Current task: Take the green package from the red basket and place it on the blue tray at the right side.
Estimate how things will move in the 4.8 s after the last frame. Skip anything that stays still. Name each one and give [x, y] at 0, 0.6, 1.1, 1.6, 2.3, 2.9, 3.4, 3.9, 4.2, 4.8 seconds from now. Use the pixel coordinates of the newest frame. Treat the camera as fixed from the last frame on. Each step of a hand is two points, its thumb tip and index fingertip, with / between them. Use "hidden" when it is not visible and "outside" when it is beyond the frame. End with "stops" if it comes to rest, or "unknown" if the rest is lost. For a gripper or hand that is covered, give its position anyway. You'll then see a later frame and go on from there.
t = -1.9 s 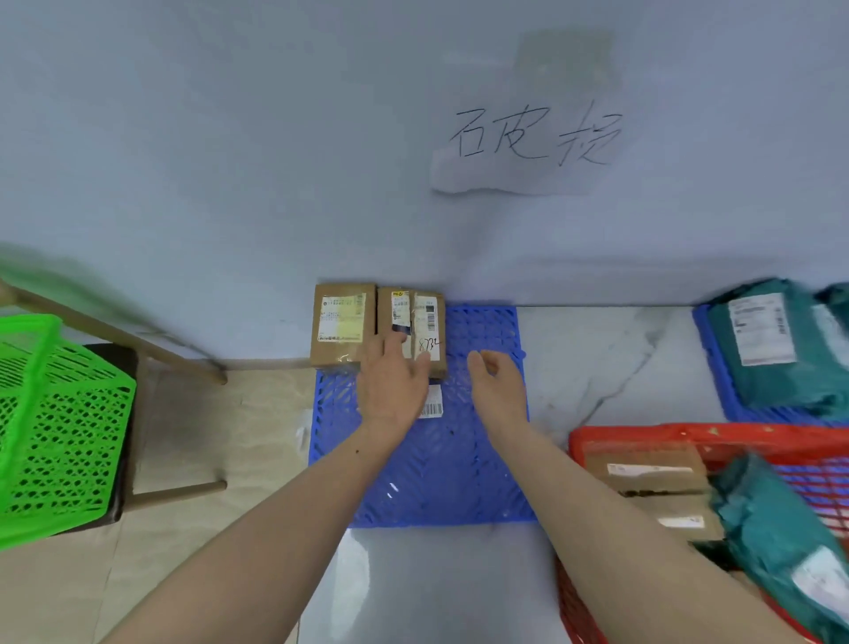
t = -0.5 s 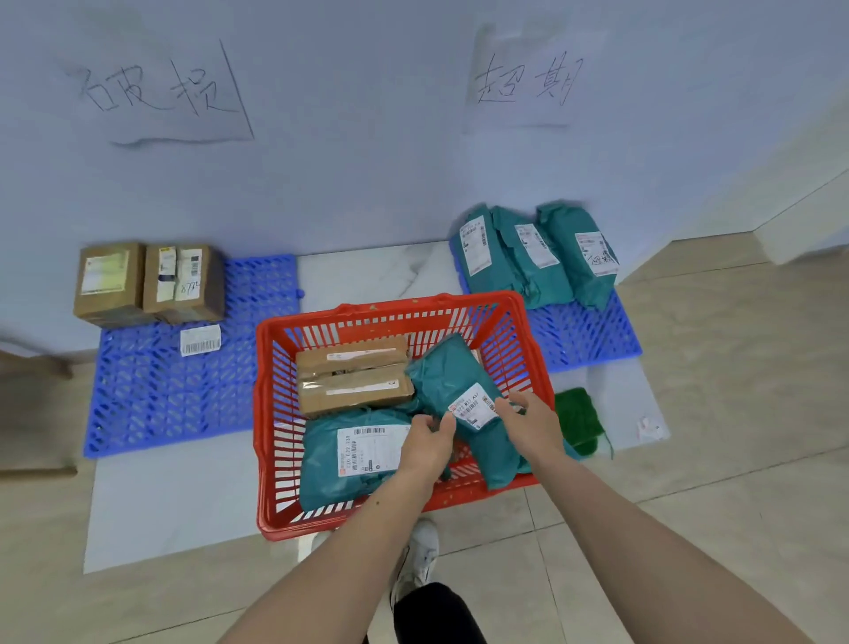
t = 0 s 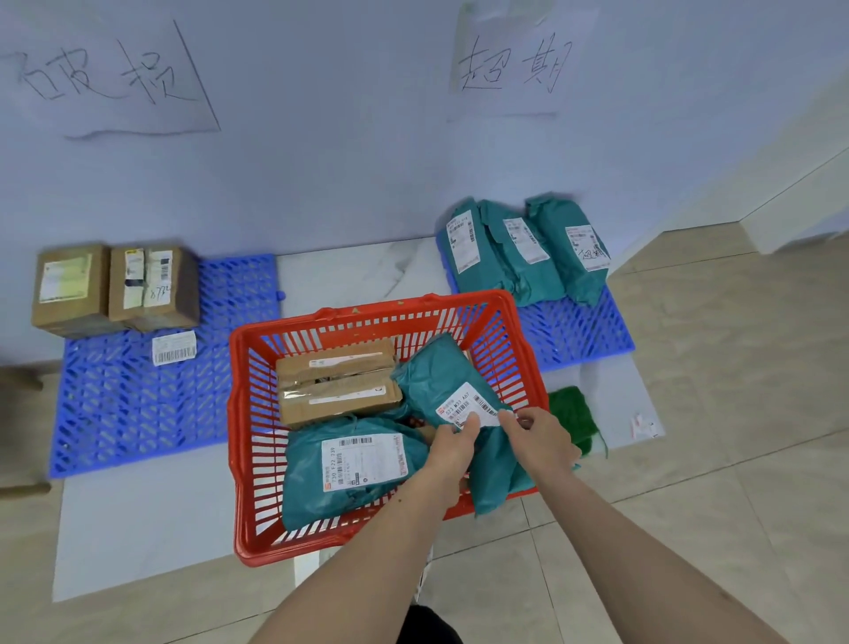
long green mailer package: [462, 412] [479, 429] [481, 430] [484, 406] [445, 389] [504, 376] [656, 365] [621, 317] [594, 322] [555, 333]
left hand: [475, 412]/[472, 426] [488, 420]/[482, 426] [481, 441]/[491, 445] [464, 436]/[470, 445] [437, 400]/[426, 391] [512, 384]/[496, 378] [673, 361]/[655, 355] [656, 309]/[625, 319] [612, 315]/[591, 329] [558, 327]/[545, 348]
right hand: [504, 407]/[511, 420] [496, 449]/[497, 457] [498, 451]/[507, 452] [494, 420]/[506, 419] [463, 406]/[481, 392] [527, 395]/[537, 384] [696, 370]/[683, 363] [696, 316]/[712, 328] [650, 317]/[663, 296] [593, 306]/[612, 290]

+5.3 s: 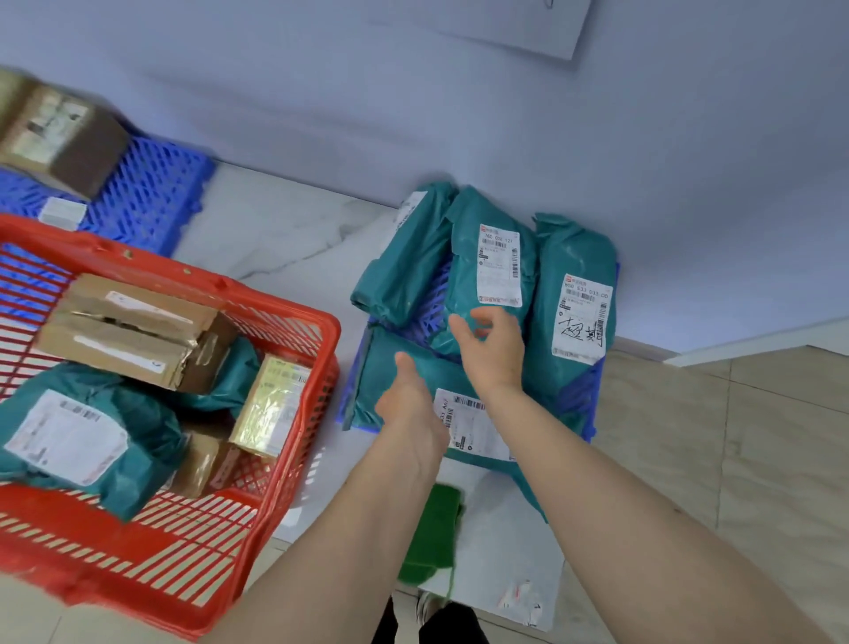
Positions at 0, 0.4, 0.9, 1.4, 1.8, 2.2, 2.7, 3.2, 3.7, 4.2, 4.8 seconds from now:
long green mailer package: [448, 409] [439, 427] stops
wide green mailer package: [80, 438] [80, 438] [80, 438] [80, 438] [80, 438] [80, 438] [99, 431] [134, 431] [68, 428] [34, 342] [15, 335]
narrow green mailer package: [405, 252] [418, 232] [428, 248] [422, 244] stops
left hand: [408, 351]/[415, 371] [385, 212]/[394, 248] [396, 240]/[415, 266] [391, 244]/[417, 271] [333, 352]/[356, 363] [66, 418]/[114, 421] outside [16, 391]/[40, 398] outside outside outside
right hand: [451, 318]/[466, 316] [429, 294]/[426, 320] [454, 274]/[451, 288] [462, 284]/[443, 305] [396, 342]/[377, 365] [152, 387]/[155, 400] [80, 438]/[113, 463] [113, 425]/[130, 429] [4, 431]/[5, 433] outside outside

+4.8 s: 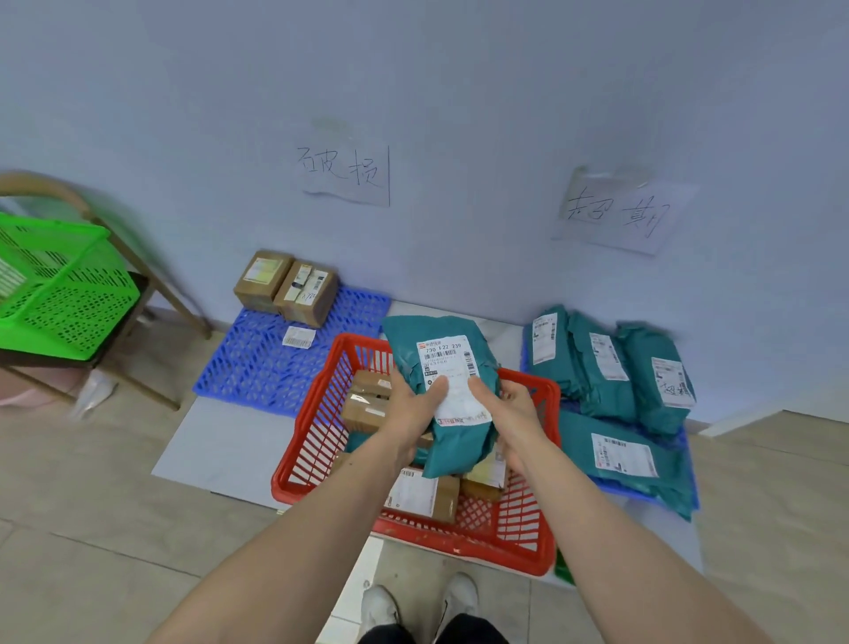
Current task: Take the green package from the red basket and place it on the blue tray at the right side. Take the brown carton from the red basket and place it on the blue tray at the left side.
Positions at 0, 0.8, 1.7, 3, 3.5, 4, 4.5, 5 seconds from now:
wide green mailer package: [446, 385] [539, 398] [619, 361] [609, 355] stops
brown carton with torn taped seam: [369, 401] [369, 401] [369, 401] [369, 401] [369, 401] [395, 406] [394, 408] [407, 404]
left hand: [446, 381]/[423, 362] [542, 391]/[525, 372] [631, 353]/[601, 351] [573, 361]/[560, 363] [411, 402]/[404, 406] [377, 412]/[342, 415] [373, 417]/[348, 413] [389, 390]/[349, 388]
right hand: [465, 378]/[472, 380] [552, 395]/[564, 395] [634, 366]/[657, 356] [597, 350]/[600, 349] [465, 395]/[468, 401] [432, 407]/[448, 413] [425, 408]/[435, 415] [439, 414]/[451, 425]

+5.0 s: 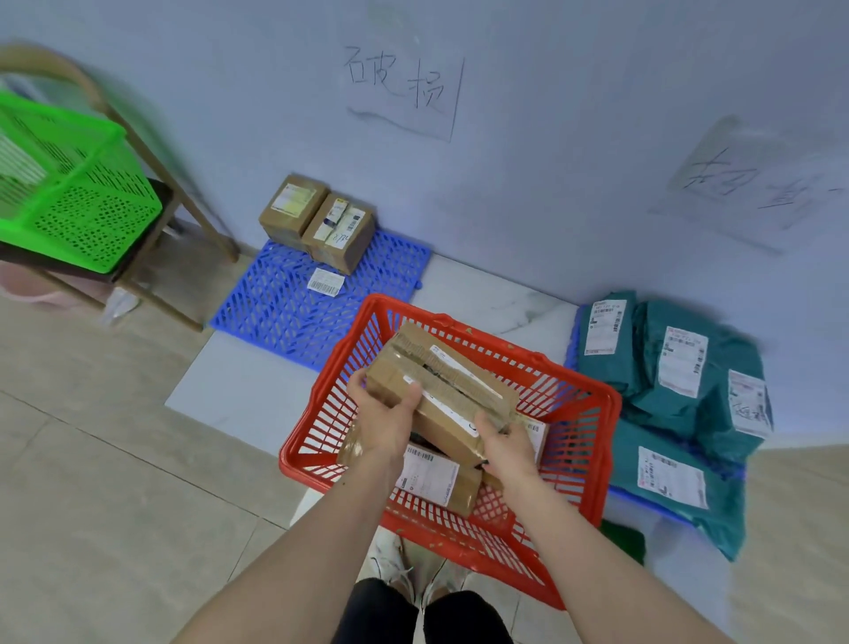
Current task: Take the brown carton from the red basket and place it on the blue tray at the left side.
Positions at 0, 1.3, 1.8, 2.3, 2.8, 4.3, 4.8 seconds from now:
brown carton with torn taped seam: [439, 392] [443, 341] [346, 307] [288, 288] [353, 244] [382, 251] [381, 252]
left hand: [423, 381]/[376, 366] [433, 364]/[399, 337] [311, 323]/[297, 298] [244, 280]/[245, 270] [319, 232]/[324, 228] [355, 240]/[347, 235] [360, 262]/[361, 262]
right hand: [475, 411]/[486, 422] [473, 357]/[475, 359] [356, 321]/[363, 329] [295, 272]/[290, 295] [357, 235]/[356, 254] [383, 250]/[387, 256] [385, 282]/[396, 286]

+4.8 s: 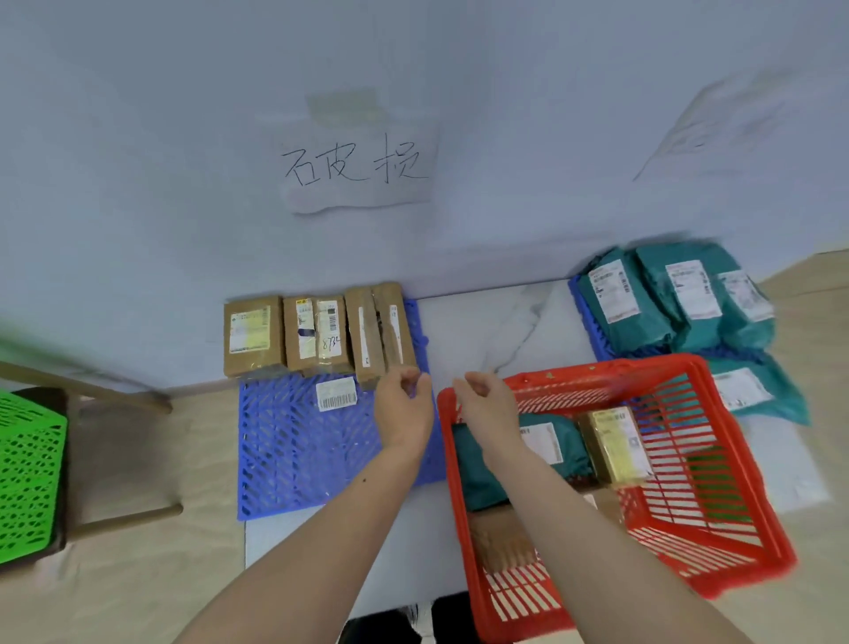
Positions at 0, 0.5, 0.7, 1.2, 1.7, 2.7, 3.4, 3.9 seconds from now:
small carton with yellow label: [617, 445] [617, 445] [617, 445] [616, 444] [617, 442] [659, 441] [678, 441] [662, 437]
left hand: [422, 376]/[423, 375] [527, 448]/[520, 447] [562, 463]/[551, 466] [605, 452]/[584, 453] [616, 453]/[604, 453] [661, 446]/[617, 437] [689, 471]/[640, 431] [667, 471]/[615, 426]
right hand: [458, 381]/[462, 375] [587, 434]/[587, 433] [618, 454]/[616, 454] [622, 458]/[618, 470] [622, 458]/[613, 470] [670, 459]/[660, 471] [734, 455]/[695, 457] [712, 454]/[678, 450]

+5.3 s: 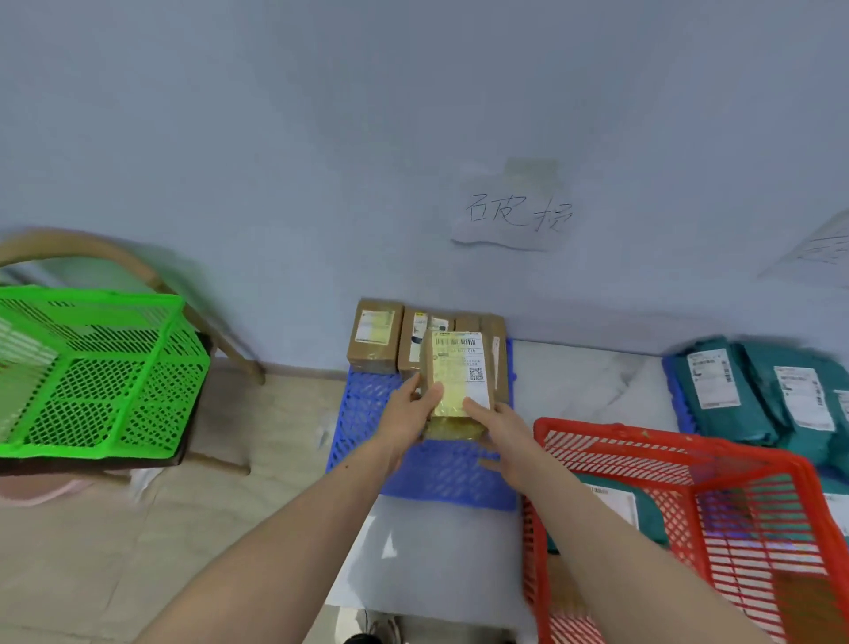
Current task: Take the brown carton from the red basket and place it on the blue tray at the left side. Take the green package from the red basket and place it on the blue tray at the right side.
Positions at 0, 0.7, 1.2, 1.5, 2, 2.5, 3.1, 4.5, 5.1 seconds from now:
small carton with yellow label: [458, 378] [424, 325] stops
small green mailer package: [613, 510] [613, 510] [613, 510] [613, 510] [613, 510] [613, 510] [613, 510] [619, 511] [706, 527]
left hand: [439, 385]/[433, 375] [417, 334]/[409, 324] [418, 329]/[408, 324] [415, 323]/[404, 320] [435, 338]/[424, 336] [536, 407]/[536, 406] [619, 493]/[599, 495] [602, 505]/[556, 496] [701, 524]/[598, 475]
right hand: [458, 398]/[468, 400] [421, 340]/[431, 342] [422, 336]/[437, 338] [436, 334]/[450, 340] [461, 351]/[472, 355] [573, 430]/[567, 430] [688, 499]/[687, 505] [640, 513]/[645, 509] [736, 546]/[725, 539]

